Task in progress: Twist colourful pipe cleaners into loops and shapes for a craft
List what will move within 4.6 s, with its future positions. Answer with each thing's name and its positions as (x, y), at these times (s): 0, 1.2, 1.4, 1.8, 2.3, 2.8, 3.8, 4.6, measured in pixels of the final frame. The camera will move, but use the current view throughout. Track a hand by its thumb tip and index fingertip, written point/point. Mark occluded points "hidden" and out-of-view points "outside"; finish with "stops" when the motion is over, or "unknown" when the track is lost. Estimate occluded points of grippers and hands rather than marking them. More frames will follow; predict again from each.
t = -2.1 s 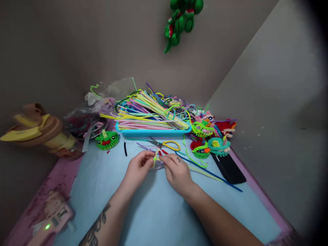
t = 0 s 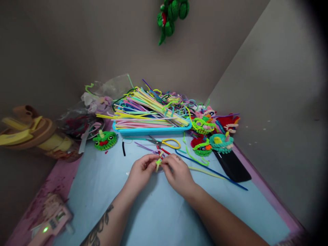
left hand: (157, 163)/(160, 158) (157, 163)/(158, 164) (157, 164)/(158, 166) (156, 166)/(156, 172) (155, 162)/(154, 160) (162, 166)/(156, 164) (162, 169)/(155, 166) (162, 167)/(151, 162)

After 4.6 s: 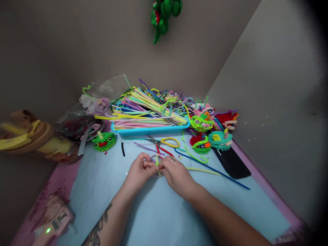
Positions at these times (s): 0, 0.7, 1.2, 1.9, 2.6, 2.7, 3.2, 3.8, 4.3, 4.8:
yellow and lilac looped pipe cleaner craft: (157, 164) (157, 163) (158, 165) (159, 165) (153, 161) (148, 158) (135, 149) (148, 156) (154, 160) (162, 163)
left hand: (161, 167)/(150, 162) (163, 170)/(154, 159) (162, 172)/(157, 162) (159, 166)/(161, 163) (149, 161)/(148, 156) (144, 157)/(142, 153) (130, 151)/(128, 146) (143, 157)/(142, 153) (149, 161)/(149, 156) (155, 167)/(155, 162)
right hand: (164, 168)/(159, 171) (166, 167)/(161, 170) (167, 165)/(162, 167) (165, 166)/(162, 168) (171, 158)/(167, 156) (175, 155)/(171, 153) (192, 143)/(191, 141) (183, 147)/(180, 146) (177, 151)/(176, 153) (171, 157)/(171, 159)

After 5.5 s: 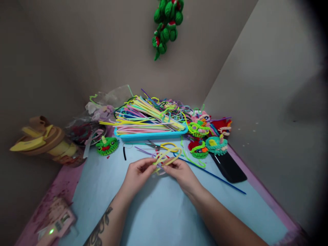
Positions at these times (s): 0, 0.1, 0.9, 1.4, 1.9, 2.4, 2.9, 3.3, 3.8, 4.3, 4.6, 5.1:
yellow and lilac looped pipe cleaner craft: (161, 163) (161, 162) (158, 156) (157, 157) (154, 162) (158, 158) (154, 159) (156, 156) (154, 156) (159, 160) stops
left hand: (157, 167)/(157, 162) (159, 170)/(158, 161) (158, 165)/(153, 157) (154, 161)/(152, 155) (149, 158)/(146, 154) (149, 159)/(148, 155) (147, 157)/(145, 154) (150, 159)/(148, 156) (150, 160)/(148, 156) (157, 163)/(153, 155) (159, 164)/(155, 158) (159, 164)/(154, 164)
right hand: (163, 167)/(162, 165) (163, 166)/(162, 164) (160, 172)/(152, 168) (160, 172)/(154, 173) outside (166, 162)/(168, 159) (165, 166)/(160, 162) (166, 163)/(165, 163) (158, 174)/(154, 160) (164, 166)/(162, 164) (164, 166)/(163, 168) (163, 166)/(161, 167)

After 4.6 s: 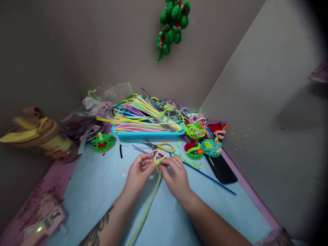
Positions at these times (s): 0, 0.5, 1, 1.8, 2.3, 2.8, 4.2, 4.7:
yellow and lilac looped pipe cleaner craft: (158, 161) (157, 161) (155, 158) (148, 157) (157, 160) (159, 159) (161, 161) (154, 160)
left hand: (156, 163)/(152, 157) (157, 163)/(151, 162) (153, 160)/(147, 158) (148, 159)/(141, 155) (154, 162)/(147, 160) (159, 166)/(150, 163) (160, 167)/(154, 164) (148, 158)/(143, 157)
right hand: (161, 165)/(160, 167) (160, 165)/(158, 166) (161, 165)/(159, 165) (161, 187)/(164, 179) (155, 169)/(156, 166) (159, 165)/(161, 171) (162, 163)/(163, 170) (163, 164)/(162, 163)

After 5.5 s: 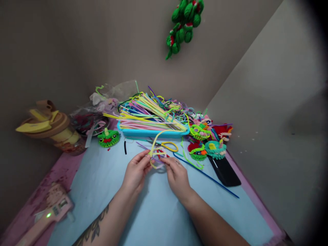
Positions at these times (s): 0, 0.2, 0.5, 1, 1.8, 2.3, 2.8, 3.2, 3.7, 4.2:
yellow and lilac looped pipe cleaner craft: (157, 159) (157, 159) (157, 156) (158, 155) (159, 156) (160, 157) (155, 155) (166, 160) stops
left hand: (151, 156)/(150, 152) (152, 156)/(150, 152) (151, 156)/(149, 151) (150, 157)/(148, 152) (152, 156)/(150, 152) (152, 157)/(151, 153) (149, 154)/(148, 151) (162, 168)/(166, 165) (165, 170)/(164, 165) (164, 165)/(163, 163)
right hand: (167, 165)/(159, 160) (168, 165)/(160, 162) (164, 160)/(163, 160) (163, 164)/(163, 164) (164, 165)/(164, 166) (167, 164)/(167, 165) (169, 164)/(167, 157) (167, 163)/(166, 164) (168, 161)/(169, 166) (167, 163)/(168, 169)

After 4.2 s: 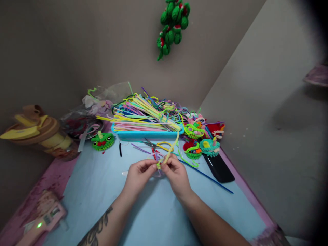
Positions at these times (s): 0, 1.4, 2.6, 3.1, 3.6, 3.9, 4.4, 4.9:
yellow and lilac looped pipe cleaner craft: (160, 163) (158, 167) (148, 155) (149, 157) (158, 158) (158, 160) stops
left hand: (159, 166)/(158, 163) (159, 167)/(158, 164) (143, 155)/(141, 151) (143, 155)/(141, 152) (152, 164)/(152, 162) (152, 166)/(155, 164) stops
right hand: (161, 163)/(163, 169) (158, 171)/(155, 173) (176, 156)/(177, 149) (179, 151)/(177, 149) (176, 154)/(176, 157) (172, 156)/(172, 159) (161, 165)/(163, 171) (165, 161)/(169, 165)

